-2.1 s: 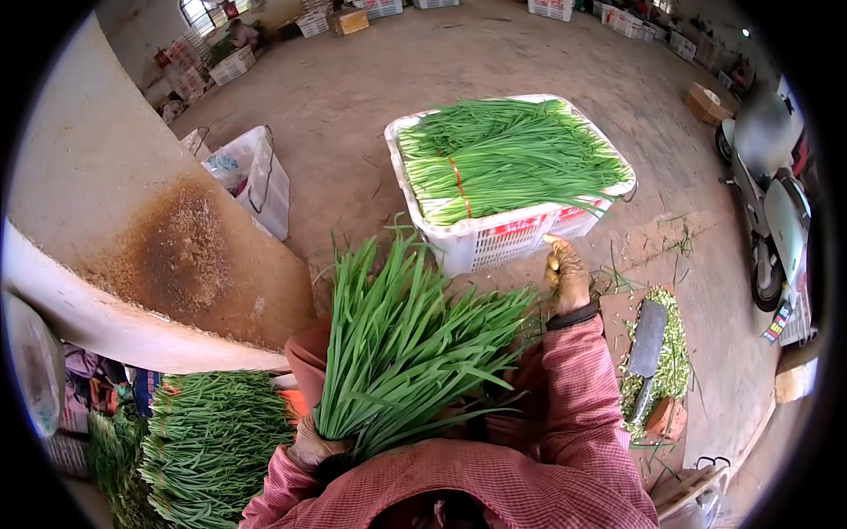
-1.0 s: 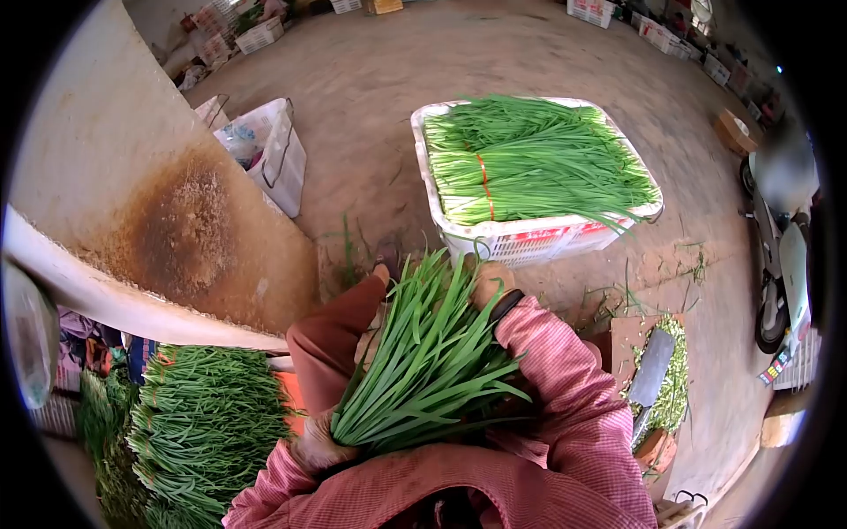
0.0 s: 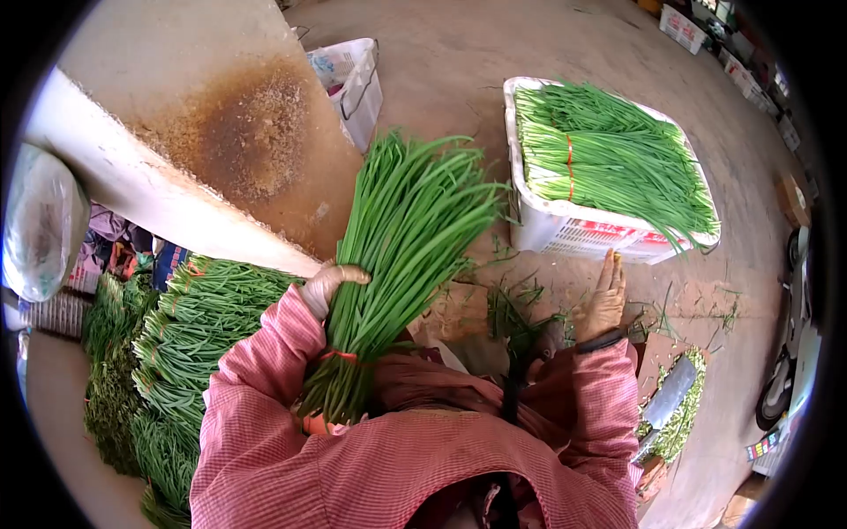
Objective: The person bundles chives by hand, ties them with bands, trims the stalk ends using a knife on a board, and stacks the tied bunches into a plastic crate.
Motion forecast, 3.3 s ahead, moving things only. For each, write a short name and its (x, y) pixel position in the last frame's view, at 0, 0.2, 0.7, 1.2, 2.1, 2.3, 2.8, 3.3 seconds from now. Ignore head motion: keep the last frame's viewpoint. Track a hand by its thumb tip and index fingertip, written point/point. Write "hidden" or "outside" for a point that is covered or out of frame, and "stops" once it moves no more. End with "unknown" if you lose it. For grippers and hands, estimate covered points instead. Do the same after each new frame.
bunch of chives tied with a red band: (386, 264) (405, 232) (438, 250) (436, 262) (415, 276) (410, 280) (399, 274) (477, 219)
left hand: (365, 280)/(378, 274) (386, 215)/(410, 218) (432, 260)/(428, 232) (431, 254)/(423, 233) (387, 252)/(404, 245) (383, 253)/(399, 248) (366, 246)/(391, 239) (348, 294)/(382, 281)
right hand: (570, 292)/(614, 250) (486, 312)/(503, 259) (442, 250)/(461, 234) (497, 246)/(517, 213) (552, 315)/(560, 285) (436, 359)/(434, 335) (498, 342)/(522, 286) (490, 217)/(508, 153)

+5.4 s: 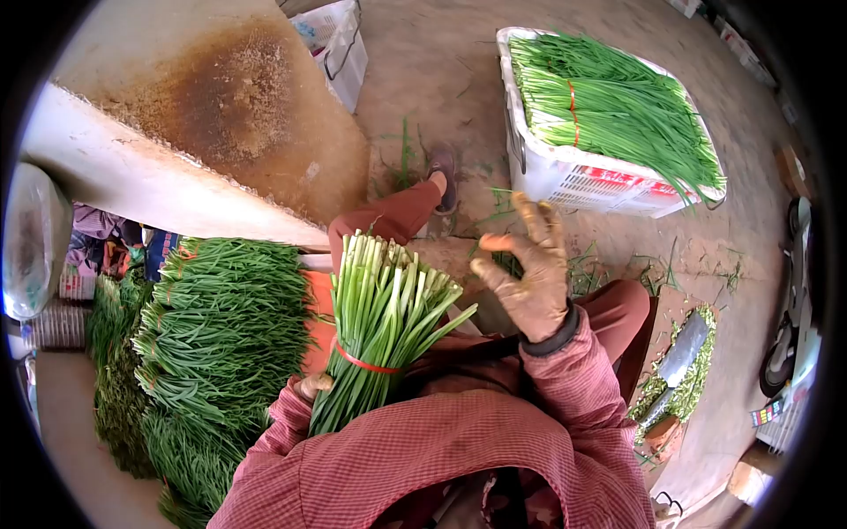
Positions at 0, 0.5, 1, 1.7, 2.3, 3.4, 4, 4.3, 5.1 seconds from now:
bunch of chives tied with a red band: hidden hidden hidden (393, 360) (394, 366) (377, 341) (374, 330) (382, 328) (397, 332)
right hand: (487, 262)/(501, 248) (451, 294)/(459, 281) (446, 263)/(442, 255) (460, 295)/(477, 260) (503, 241)/(489, 222) (442, 309)/(437, 300) (618, 231)/(620, 221) (554, 209)/(553, 171) (480, 310)/(433, 235)

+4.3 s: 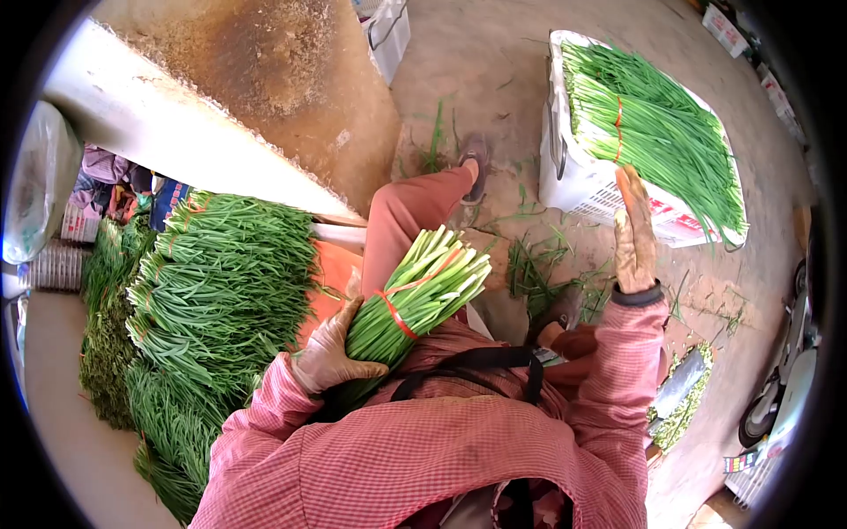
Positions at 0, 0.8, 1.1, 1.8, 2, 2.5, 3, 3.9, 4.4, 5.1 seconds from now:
bunch of chives tied with a red band: (397, 315) (424, 327) (450, 317) (460, 300) (463, 301) (531, 273) (723, 347) (666, 307) stops
steel cleaver: (676, 389) (676, 389) (676, 389) (676, 389) (676, 389) (676, 389) (676, 389) (696, 407) (670, 411) (685, 373)
left hand: (383, 373)/(361, 296) (361, 356)/(377, 235) (434, 313)/(480, 259) (472, 307)/(482, 253) (473, 311)/(484, 255) (532, 316)/(550, 199) (720, 363)/(760, 309) (666, 386)/(690, 359) stops
right hand: (597, 225)/(602, 186) (519, 318)/(475, 229) (537, 344)/(561, 267) (504, 291)/(535, 241) (538, 260)/(550, 239) (579, 343)/(599, 247) (688, 373)/(715, 348) (671, 433)/(672, 431) (651, 436)/(646, 438) (663, 395)/(655, 401)

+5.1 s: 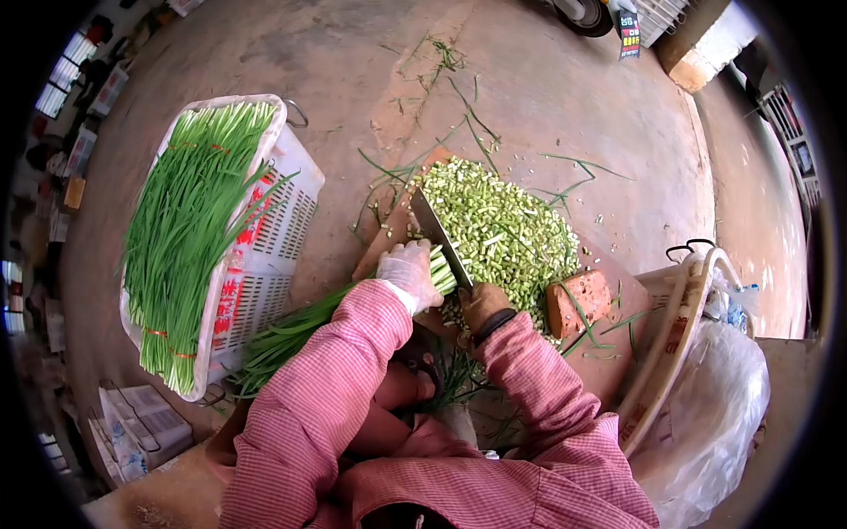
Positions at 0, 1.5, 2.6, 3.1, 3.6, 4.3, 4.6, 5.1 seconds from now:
bunch of chives tied with a red band: (315, 321) (310, 328) (306, 364) outside outside (322, 505) (328, 498) (330, 491)
steel cleaver: (442, 242) (449, 258) (450, 246) (457, 251) stops
left hand: (435, 297)/(420, 250) (434, 297)/(409, 259) (314, 363)/(250, 293) outside/(150, 486) outside/(244, 524) outside/(302, 508) outside/(298, 505) (339, 524)/(296, 495)
right hand: (461, 297)/(470, 302) (480, 309)/(491, 314) (416, 353)/(448, 273) unknown

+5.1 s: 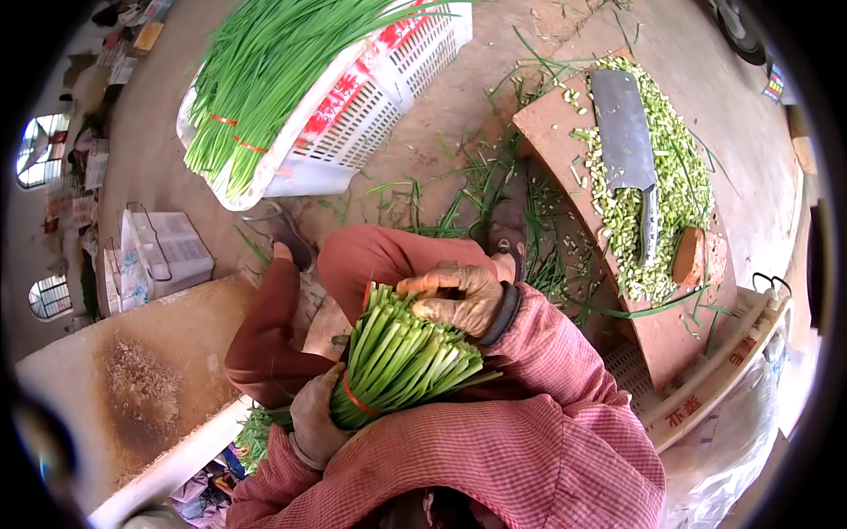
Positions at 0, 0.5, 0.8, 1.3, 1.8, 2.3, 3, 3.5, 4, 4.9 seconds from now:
bunch of chives tied with a red band: (390, 370) (383, 334) (386, 331) (403, 325) (394, 339) (360, 380) (320, 417) (181, 442) (160, 449) (151, 444)
left hand: (383, 420)/(340, 365) (382, 374)/(351, 250) (400, 324)/(407, 282) (411, 303)/(409, 273) (389, 347)/(336, 230) (346, 416)/(349, 349) (324, 436)/(316, 374) (148, 461)/(83, 393) (122, 408)/(115, 357) (189, 420)/(165, 418)
right hand: (418, 306)/(407, 289) (445, 356)/(460, 286) (427, 340)/(428, 314) (449, 304)/(452, 297) (488, 275)/(480, 266) (438, 363)/(434, 337) (657, 224)/(670, 208) (161, 393)/(155, 312) (128, 446)/(115, 320) (197, 447)/(149, 390)

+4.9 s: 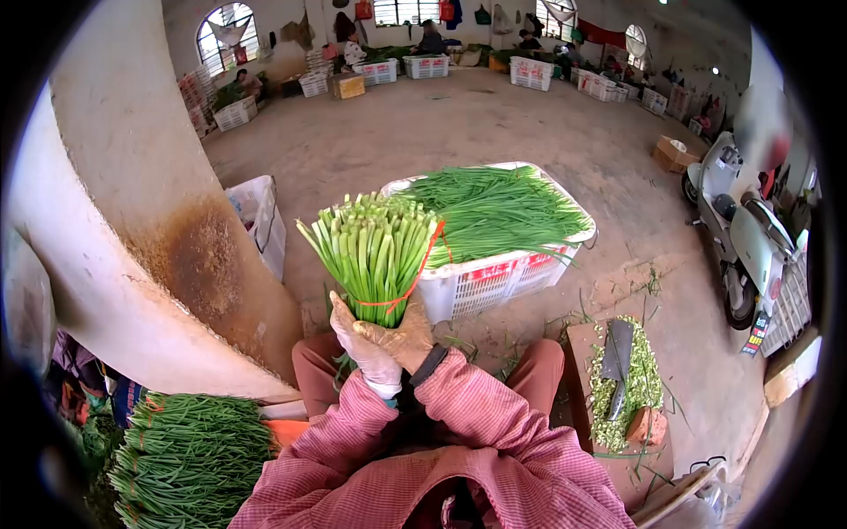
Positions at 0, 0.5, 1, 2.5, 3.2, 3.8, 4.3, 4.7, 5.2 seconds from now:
bunch of chives tied with a red band: (373, 284) (447, 158) (451, 164) (479, 203) (482, 205) (445, 202) (445, 202) hidden hidden
left hand: (367, 313)/(332, 295) (432, 266)/(405, 227) (453, 214)/(433, 216) (457, 192)/(443, 186) (493, 196)/(475, 182) (432, 235)/(428, 226) (303, 461)/(299, 455) (212, 511)/(208, 514) (165, 519)/outside
right hand: (358, 328)/(390, 272) (436, 167)/(451, 124) (445, 185)/(427, 157) (477, 176)/(474, 175) (547, 189)/(545, 186) (499, 251)/(507, 221) (305, 311)/(292, 295) (208, 297)/(192, 269) (178, 263)/(174, 230)

